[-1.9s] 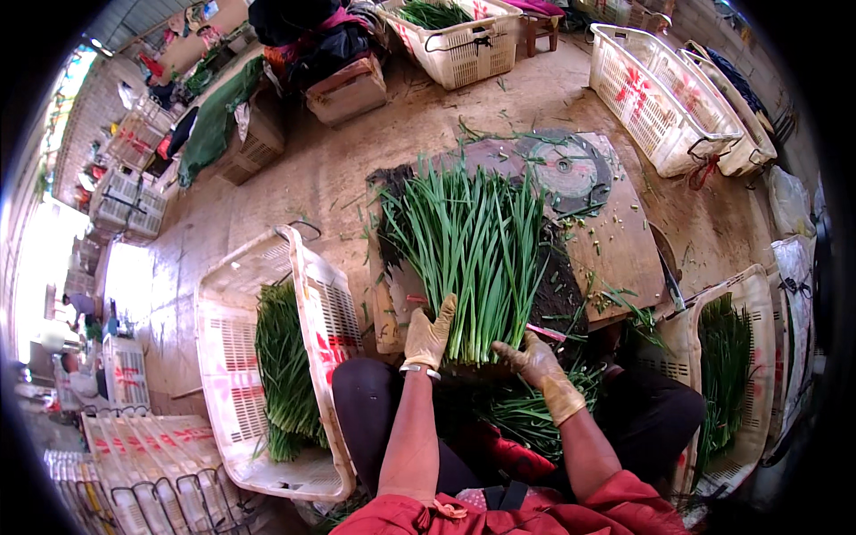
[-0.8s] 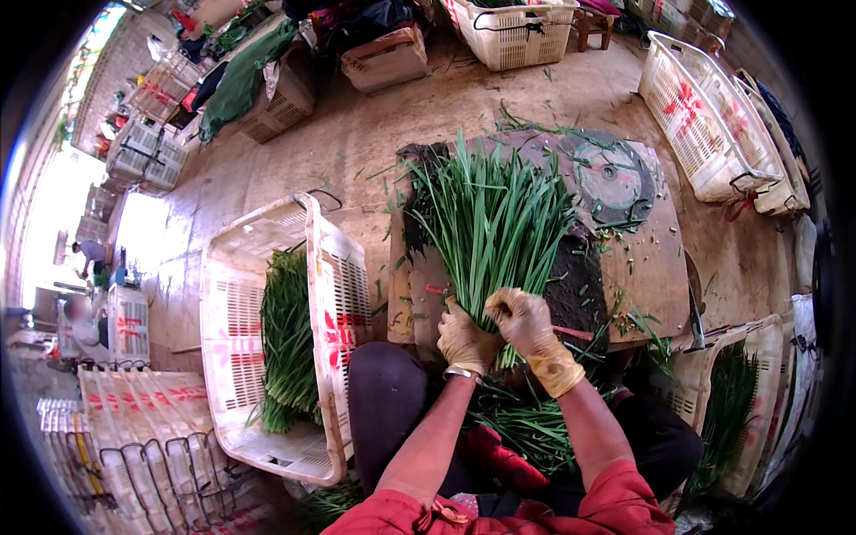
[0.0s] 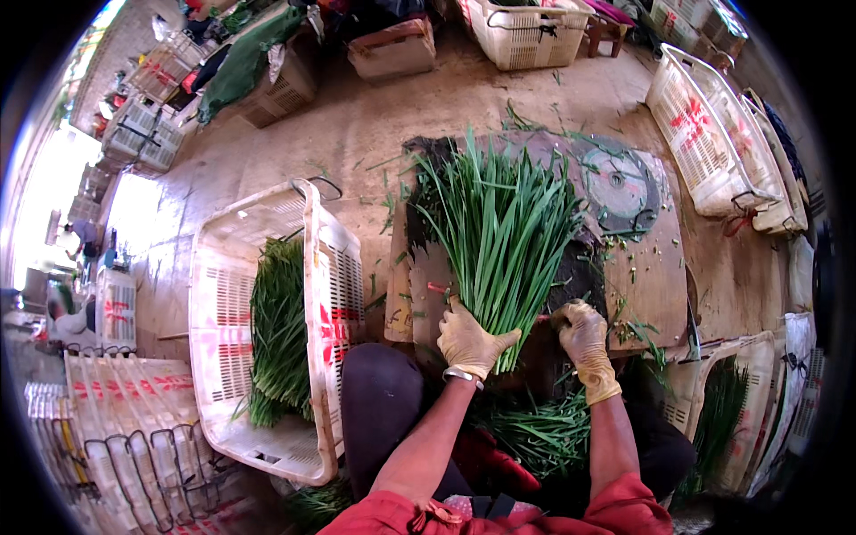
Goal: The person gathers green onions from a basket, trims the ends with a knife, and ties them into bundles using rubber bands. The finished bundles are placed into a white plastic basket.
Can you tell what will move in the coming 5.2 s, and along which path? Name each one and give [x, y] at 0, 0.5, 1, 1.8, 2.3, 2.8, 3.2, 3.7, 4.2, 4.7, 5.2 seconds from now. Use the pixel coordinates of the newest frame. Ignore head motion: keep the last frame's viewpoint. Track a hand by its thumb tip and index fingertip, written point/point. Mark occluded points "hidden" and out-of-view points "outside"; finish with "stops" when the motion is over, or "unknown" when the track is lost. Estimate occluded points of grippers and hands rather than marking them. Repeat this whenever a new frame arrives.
large bunch of green onions: [502, 247] [503, 243] [501, 242] [507, 240] [511, 250] [507, 262] [522, 256] [482, 266] [535, 256] stops
small bunch of green onions: hidden hidden hidden hidden hidden hidden hidden hidden hidden [278, 356] [263, 346]
left hand: [514, 335]/[450, 297] [526, 338]/[456, 301] [535, 341]/[466, 304] [536, 338]/[473, 301] [536, 340]/[471, 304] [527, 334]/[465, 303] [535, 336]/[482, 294] [500, 347]/[456, 315] [262, 423]/[241, 418] [255, 423]/[241, 420] [292, 407]/[284, 414]
right hand: [562, 322]/[559, 315] [544, 259]/[547, 235] [507, 208]/[506, 200] [525, 174]/[536, 179] [491, 190]/[491, 185] [449, 224]/[438, 186] [500, 215]/[491, 189] [355, 263]/[331, 221] [307, 393]/[265, 365] [289, 378]/[273, 368] [269, 359]/[255, 356]

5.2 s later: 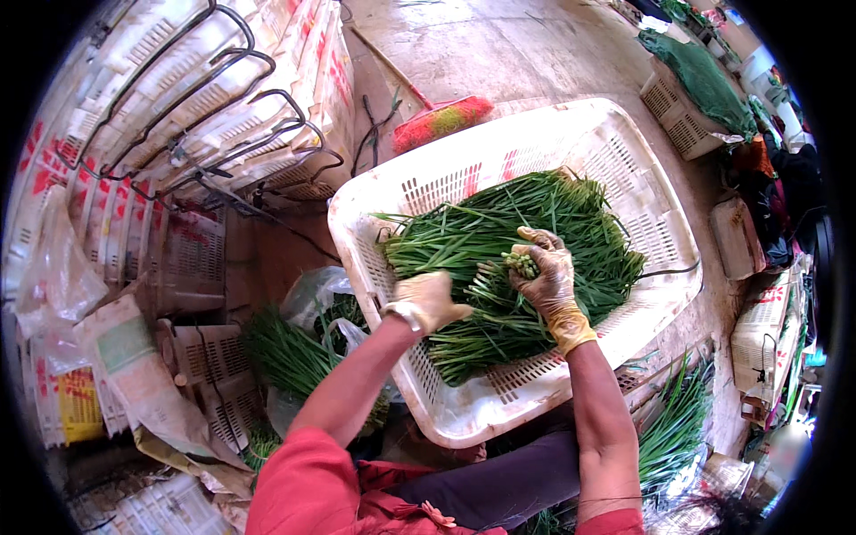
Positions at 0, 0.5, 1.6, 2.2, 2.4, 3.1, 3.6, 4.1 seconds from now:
small bunch of green onions: [538, 259] [522, 279] [654, 382] [656, 488] outside [689, 531] [690, 480] [648, 457]
left hand: [458, 312]/[430, 294] [511, 292]/[515, 279] [588, 476]/[604, 443] [624, 534]/[639, 512] outside outside [686, 519]/[703, 500] [690, 422]/[707, 408]
right hand: [517, 268]/[519, 250] [509, 304]/[511, 263] [707, 434]/[716, 427] outside outside outside [603, 518]/[645, 499] [553, 525]/[556, 519]

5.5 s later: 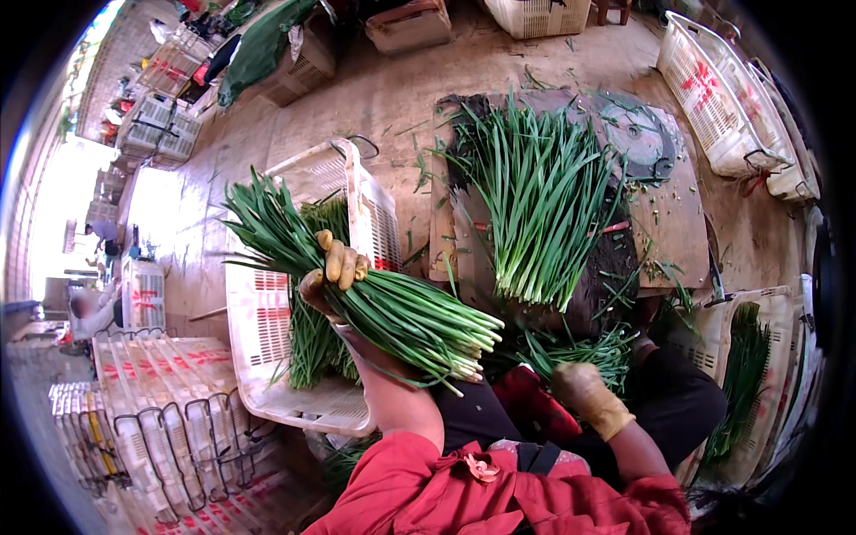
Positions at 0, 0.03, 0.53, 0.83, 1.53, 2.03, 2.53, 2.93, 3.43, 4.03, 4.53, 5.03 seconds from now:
small bunch of green onions: [368, 294] [372, 292] [365, 281] [372, 278] [366, 273] [430, 262] [386, 263] [378, 273] [369, 266] [376, 275] [381, 272] [378, 264]
left hand: [325, 277]/[335, 230] [327, 272]/[338, 226] [344, 250]/[359, 213] [344, 242]/[353, 217] [352, 237]/[352, 218] [419, 266]/[441, 187] [376, 258]/[387, 210] [352, 249]/[364, 216] [356, 249]/[359, 218] [351, 245]/[360, 217] [351, 244]/[364, 219] [369, 233]/[371, 215]
right hand: [543, 391]/[551, 384] [560, 393]/[570, 386] [472, 347]/[458, 332] [550, 388]/[549, 378] [555, 390]/[571, 346] [455, 341]/[450, 289] [486, 366]/[486, 354] [548, 392]/[561, 390] [470, 315]/[476, 304] [531, 367]/[530, 350] [482, 340]/[471, 324] [509, 345]/[500, 322]

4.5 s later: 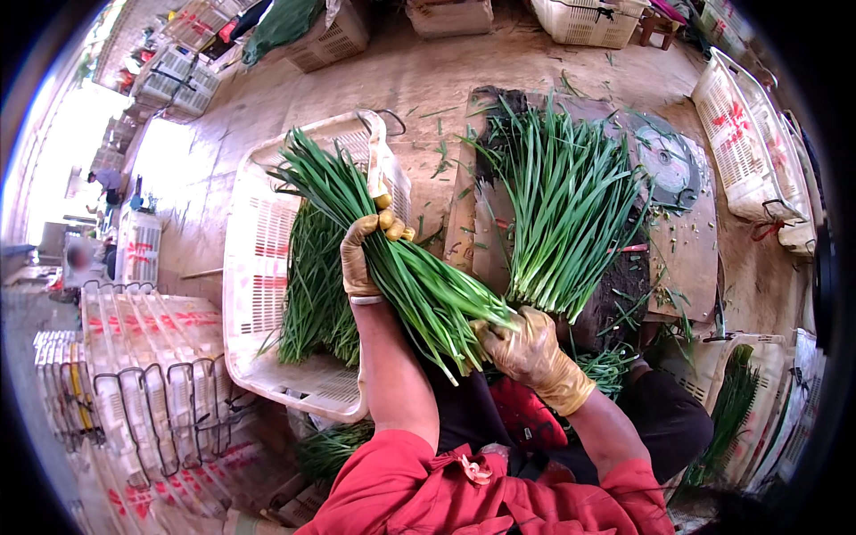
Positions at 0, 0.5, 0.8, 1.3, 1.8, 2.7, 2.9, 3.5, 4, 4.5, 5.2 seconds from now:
small bunch of green onions: [395, 257] [393, 247] [391, 248] [387, 250] [383, 266] [379, 264] [383, 265] [383, 244] [394, 225] [383, 246] [369, 269]
left hand: [367, 222]/[384, 198] [388, 213]/[392, 195] [382, 215]/[389, 196] [369, 220]/[380, 197] [342, 251]/[357, 214] [342, 243]/[360, 208] [344, 237]/[361, 203] [375, 206]/[370, 200] [398, 196]/[384, 185] [374, 205]/[374, 205] [331, 242]/[336, 213]
right hand: [489, 341]/[481, 323] [517, 350]/[513, 326] [504, 341]/[492, 306] [484, 344]/[474, 325] [554, 374]/[564, 345] [504, 355]/[496, 337] [551, 398]/[550, 382] [517, 361]/[514, 356] [483, 321]/[492, 314] [563, 410]/[573, 395] [481, 363]/[487, 345]

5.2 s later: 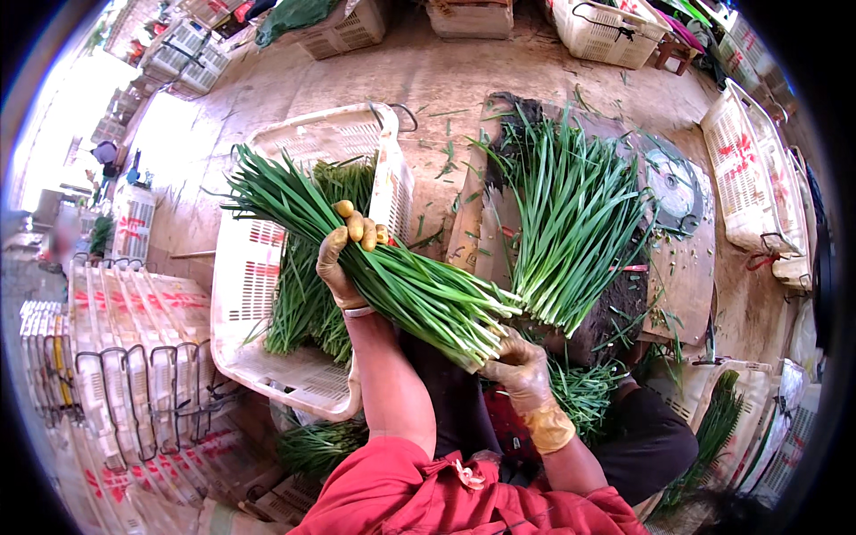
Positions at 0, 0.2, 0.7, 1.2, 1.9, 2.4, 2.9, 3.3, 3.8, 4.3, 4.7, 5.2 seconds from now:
large bunch of green onions: [568, 225] [568, 225] [568, 225] [568, 225] [568, 225] [568, 225] [571, 223] [575, 221] [572, 206] [547, 205] stops
small bunch of green onions: [374, 265] [370, 259] [364, 265] [359, 286] [350, 313] [433, 300] [559, 231] hidden hidden hidden hidden hidden
red tie band: [634, 267] [634, 267] [634, 267] [634, 267] [634, 267] [634, 267] [634, 267] [634, 267] [634, 267] [634, 267] [634, 267] [564, 280]
left hand: [338, 233]/[346, 204] [337, 232]/[344, 202] [332, 243]/[336, 211] [313, 282]/[309, 260] [297, 312]/[290, 282] [401, 289]/[403, 257] [502, 241]/[489, 235] [557, 298]/[517, 247] [547, 286]/[512, 244] [513, 272]/[494, 243] [530, 295]/[485, 242] [530, 297]/[490, 243]
right hand: [479, 370]/[486, 353] [508, 377]/[518, 359] [502, 394]/[504, 388] [483, 362]/[494, 346] [500, 309]/[483, 295] [463, 418]/[482, 336] [528, 306]/[532, 306] [511, 317]/[525, 324] [564, 282]/[584, 292] [511, 274]/[537, 289] [568, 309]/[571, 309] [592, 267]/[595, 272]

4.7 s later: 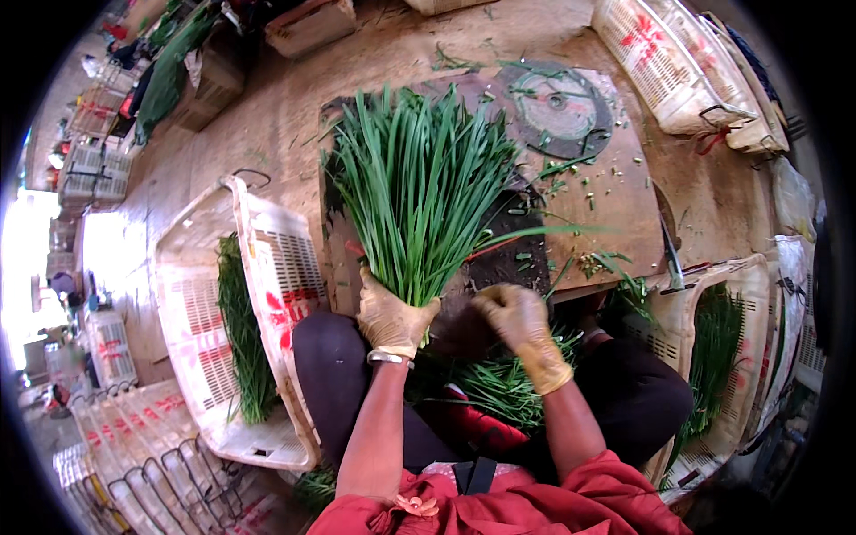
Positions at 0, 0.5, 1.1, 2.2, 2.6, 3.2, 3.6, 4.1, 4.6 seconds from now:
large bunch of green onions: [419, 207] [412, 206] [443, 198] [480, 222] [479, 219] [478, 221] [478, 218] [476, 223] [466, 215]
red tie band: [487, 249] [459, 270] [400, 304] [395, 249] [398, 250] [392, 249] [396, 248] hidden hidden
left hand: [429, 300]/[361, 268] [430, 302]/[366, 266] [438, 301]/[386, 257] [403, 237]/[400, 244] [412, 265]/[407, 261] [400, 249]/[399, 243] [402, 248]/[405, 238] [391, 244]/[382, 237] [368, 260]/[341, 225]
right hand: [474, 300]/[483, 294] [494, 238]/[503, 241] [427, 304]/[420, 292] [422, 261]/[418, 252] [421, 254]/[416, 247] [415, 254]/[416, 250] [414, 253]/[415, 246] [402, 263]/[400, 248] [373, 249]/[380, 249]

